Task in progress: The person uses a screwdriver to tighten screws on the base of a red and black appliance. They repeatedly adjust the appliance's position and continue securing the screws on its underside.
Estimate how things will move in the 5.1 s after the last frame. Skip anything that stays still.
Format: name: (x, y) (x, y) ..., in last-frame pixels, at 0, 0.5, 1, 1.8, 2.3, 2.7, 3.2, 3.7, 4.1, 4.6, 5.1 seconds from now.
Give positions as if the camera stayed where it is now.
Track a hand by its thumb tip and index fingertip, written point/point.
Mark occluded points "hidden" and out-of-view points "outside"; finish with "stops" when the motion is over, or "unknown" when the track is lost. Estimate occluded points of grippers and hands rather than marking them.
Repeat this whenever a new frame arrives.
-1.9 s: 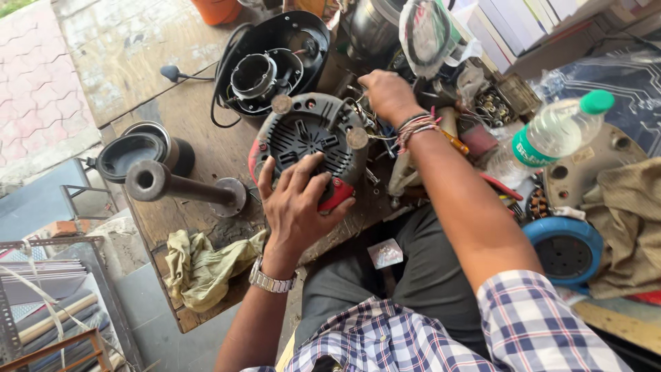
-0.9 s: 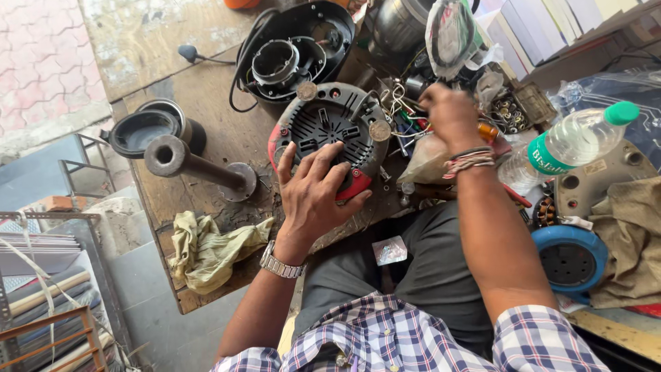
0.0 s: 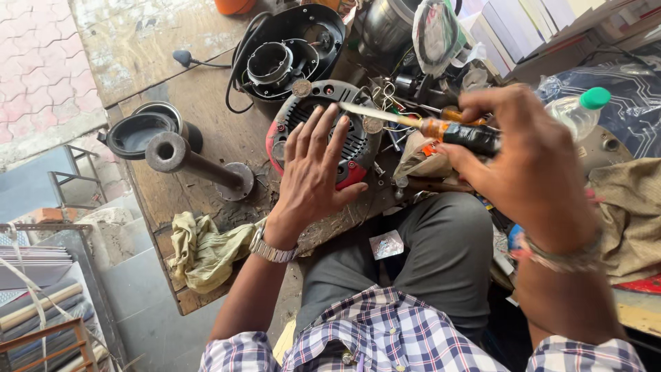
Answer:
screwdriver with black-taped orange handle: (426, 126) (380, 142) (364, 131) (357, 132) (358, 126) (362, 125) (367, 123) (356, 123) (358, 123) (361, 123) (349, 133)
left hand: (363, 189)/(341, 118) (357, 193)/(366, 141) (358, 188)/(360, 151) (358, 188)/(357, 151) (361, 181)/(349, 157) (361, 186)/(346, 162) (363, 178)/(348, 157) (363, 180)/(348, 156) (364, 182)/(349, 152) (364, 182)/(345, 159) (365, 156)/(352, 150)
right hand: (445, 148)/(469, 104) (370, 103)/(394, 66) (382, 112)/(371, 77) (368, 93)/(345, 102) (365, 72)/(359, 94) (319, 99)/(334, 131) (376, 48)/(364, 76) (353, 72)/(345, 81) (340, 66)/(339, 94) (373, 51)/(357, 78) (347, 72)/(337, 82)

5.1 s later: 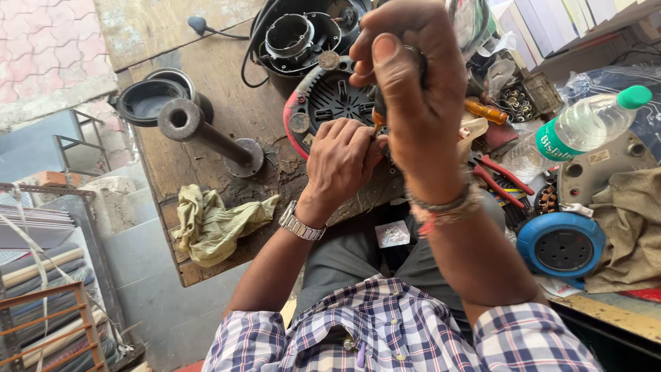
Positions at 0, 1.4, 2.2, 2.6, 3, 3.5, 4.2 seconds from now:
screwdriver with black-taped orange handle: (381, 115) (380, 100) (390, 78) (391, 78) (391, 78) (409, 110) hidden
right hand: (388, 46)/(372, 59) (350, 126)/(358, 62) (346, 93)/(379, 52) (403, 41)/(386, 77) (363, 65)/(355, 91) (374, 77)/(377, 88) (359, 59)/(356, 73)

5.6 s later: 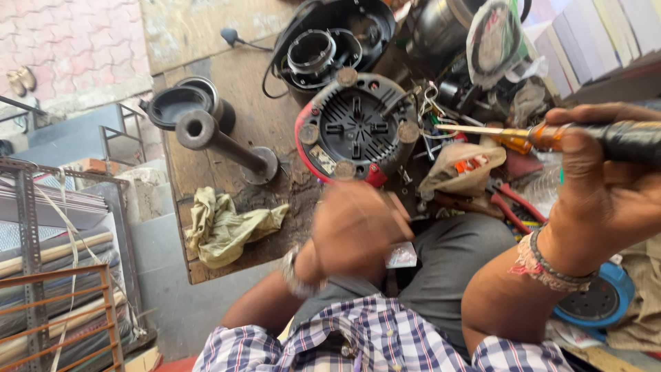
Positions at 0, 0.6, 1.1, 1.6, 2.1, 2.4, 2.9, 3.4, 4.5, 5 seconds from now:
red and black mixer base: (356, 128) (356, 128) (356, 128) (356, 128) (356, 128) (361, 121) (350, 93) (351, 93) (352, 93) (347, 113)
screwdriver with black-taped orange handle: (539, 136) (546, 137) (529, 140) (534, 142) (541, 144) (546, 141) (545, 140) (542, 140) (536, 139) (526, 144)
left hand: (384, 233)/(402, 209) (429, 359)/(452, 367) (422, 364)/(445, 370) outside (367, 203)/(367, 174) (384, 182)/(366, 142) (353, 133)/(342, 97) (350, 135)/(339, 98) (350, 135)/(339, 99) (313, 126)/(315, 106)
right hand: (573, 127)/(598, 126) (569, 125)/(624, 121) (545, 142)/(641, 103) (551, 148)/(642, 110) (561, 155)/(643, 114) (567, 151)/outside (560, 150)/(657, 107) (555, 148)/(652, 109) (545, 143)/(639, 107) (519, 156)/(600, 124)

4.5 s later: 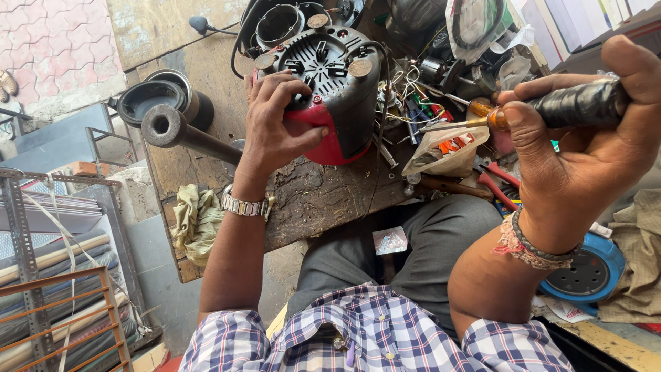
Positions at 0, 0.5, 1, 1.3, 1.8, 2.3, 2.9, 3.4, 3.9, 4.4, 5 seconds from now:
red and black mixer base: (320, 88) (320, 109) (312, 78) (314, 81) (323, 82) (322, 87) (317, 97) (319, 98) (319, 98) (308, 107) (311, 104)
screwdriver with black-taped orange handle: (499, 119) (489, 124) (458, 160) (428, 161) (409, 176) (401, 190) (396, 208) (394, 208) (402, 207) (402, 211) (375, 209)
left hand: (323, 130)/(308, 95) (286, 126)/(286, 105) (272, 55)/(274, 29) (275, 52)/(278, 33) (284, 42)/(288, 26) (280, 56)/(282, 37) (278, 83)/(275, 61) (280, 83)/(277, 62) (275, 79)/(266, 59) (329, 157)/(319, 124) (325, 147)/(322, 131)
right hand: (509, 122)/(593, 76) (482, 138)/(559, 97) (444, 170)/(470, 154) (423, 177)/(435, 153) (410, 184)/(417, 168) (406, 201)/(403, 184) (394, 222)/(396, 194) (391, 220)/(387, 189) (400, 217)/(406, 186) (388, 220)/(400, 195) (362, 196)/(350, 162)

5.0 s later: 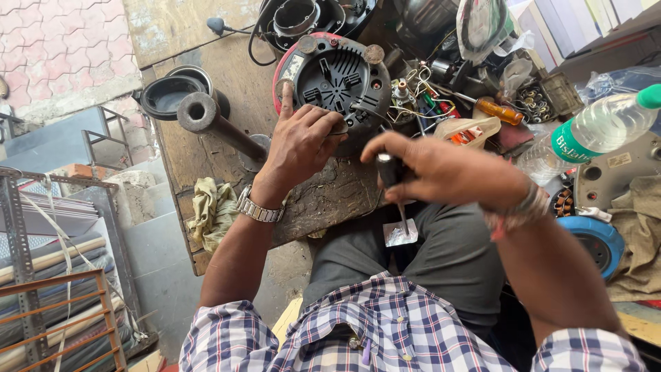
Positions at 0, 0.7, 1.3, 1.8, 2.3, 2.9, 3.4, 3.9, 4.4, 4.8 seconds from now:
red and black mixer base: (332, 93) (331, 92) (332, 93) (332, 91) (331, 92) (330, 93) (327, 97) (327, 96) (330, 104) (342, 113)
screwdriver with black-taped orange handle: (393, 188) (403, 134) (461, 155) (459, 158) (431, 181) (428, 171) (436, 163) (422, 189) (469, 220) (456, 211)
left hand: (342, 136)/(340, 121) (342, 132)/(339, 118) (344, 131)/(339, 116) (345, 131)/(340, 115) (346, 132)/(340, 111) (350, 129)/(344, 113) (355, 144)/(344, 117) (340, 155)/(327, 116) (319, 159)/(312, 129) (379, 157)/(360, 130)
right hand: (381, 177)/(370, 144) (405, 134)/(432, 106) (475, 163)/(518, 162) (490, 166)/(502, 163) (432, 199)/(443, 175) (426, 181)/(435, 156) (440, 163)/(420, 166) (418, 205)/(423, 186) (460, 233)/(470, 215) (451, 227)/(469, 210)

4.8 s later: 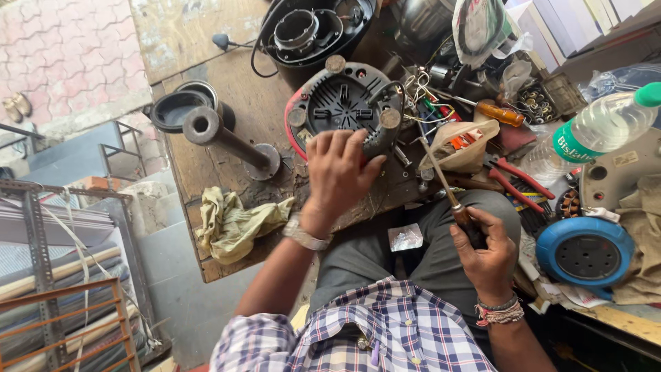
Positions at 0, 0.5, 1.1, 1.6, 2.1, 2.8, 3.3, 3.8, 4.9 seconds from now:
screwdriver with black-taped orange handle: (460, 213) (464, 188) (393, 86) (386, 83) (387, 87) (383, 91) hidden hidden (421, 91)
left hand: (382, 159)/(362, 132) (370, 165)/(357, 129) (381, 129)/(386, 99) (386, 128)/(388, 116) (386, 130)/(390, 120) (389, 133)/(372, 135) (382, 155)/(387, 131) (384, 148)/(382, 135) (372, 116)/(376, 101)
right hand: (455, 229)/(472, 211) (473, 198)/(515, 181) (387, 77)/(422, 5) (379, 80)/(375, 21) (381, 8)/(358, 32) (388, 3)/(375, 33) (374, 38)/(376, 52) (386, 45)/(381, 53) (413, 104)/(466, 25)

